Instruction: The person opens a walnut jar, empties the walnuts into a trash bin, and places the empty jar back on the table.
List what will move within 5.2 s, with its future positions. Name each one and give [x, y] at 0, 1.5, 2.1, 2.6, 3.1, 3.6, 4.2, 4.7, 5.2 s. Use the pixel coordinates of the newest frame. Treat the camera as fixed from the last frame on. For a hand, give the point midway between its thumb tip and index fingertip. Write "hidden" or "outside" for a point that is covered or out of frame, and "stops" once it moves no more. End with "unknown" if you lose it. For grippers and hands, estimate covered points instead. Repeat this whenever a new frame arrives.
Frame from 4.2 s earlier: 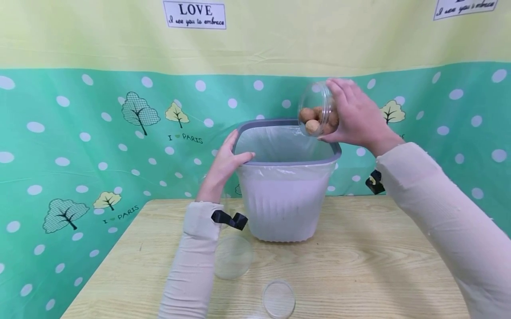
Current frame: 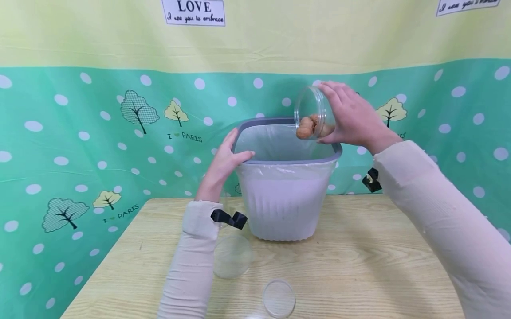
clear plastic jar: [315, 114] [314, 114] [311, 117] [312, 117] [306, 120] stops
bunch of brown walnuts: [312, 128] [314, 126] [312, 130] [316, 132] [306, 136] stops
right hand: [317, 112] [316, 114] [313, 117] [312, 116] [308, 120] stops

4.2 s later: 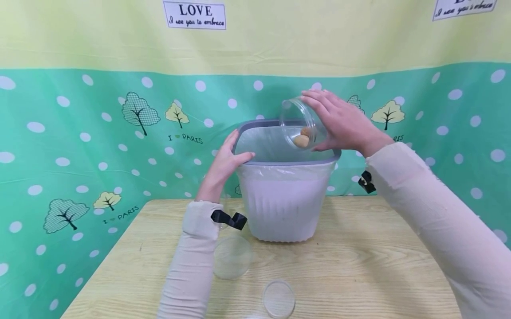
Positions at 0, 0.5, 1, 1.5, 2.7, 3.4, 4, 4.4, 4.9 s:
clear plastic jar: [303, 124] [303, 122] [304, 121] [303, 121] [304, 120] [300, 119] [314, 113] [335, 108] [360, 105]
right hand: [306, 124] [303, 124] [305, 124] [306, 124] [306, 124] [302, 130] [319, 118] [342, 110] [364, 105]

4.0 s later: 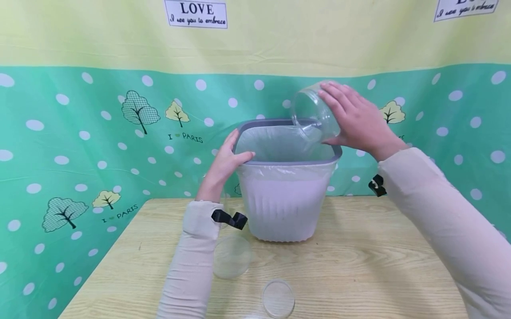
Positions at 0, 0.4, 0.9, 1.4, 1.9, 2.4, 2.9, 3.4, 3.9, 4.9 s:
clear plastic jar: [315, 113] [336, 108] [361, 105] [369, 116] [367, 131] [365, 153] [361, 173] [356, 187] [352, 198] [350, 210]
right hand: [320, 118] [343, 110] [365, 105] [373, 116] [371, 132] [369, 153] [368, 174] [362, 189] [359, 200] [358, 211]

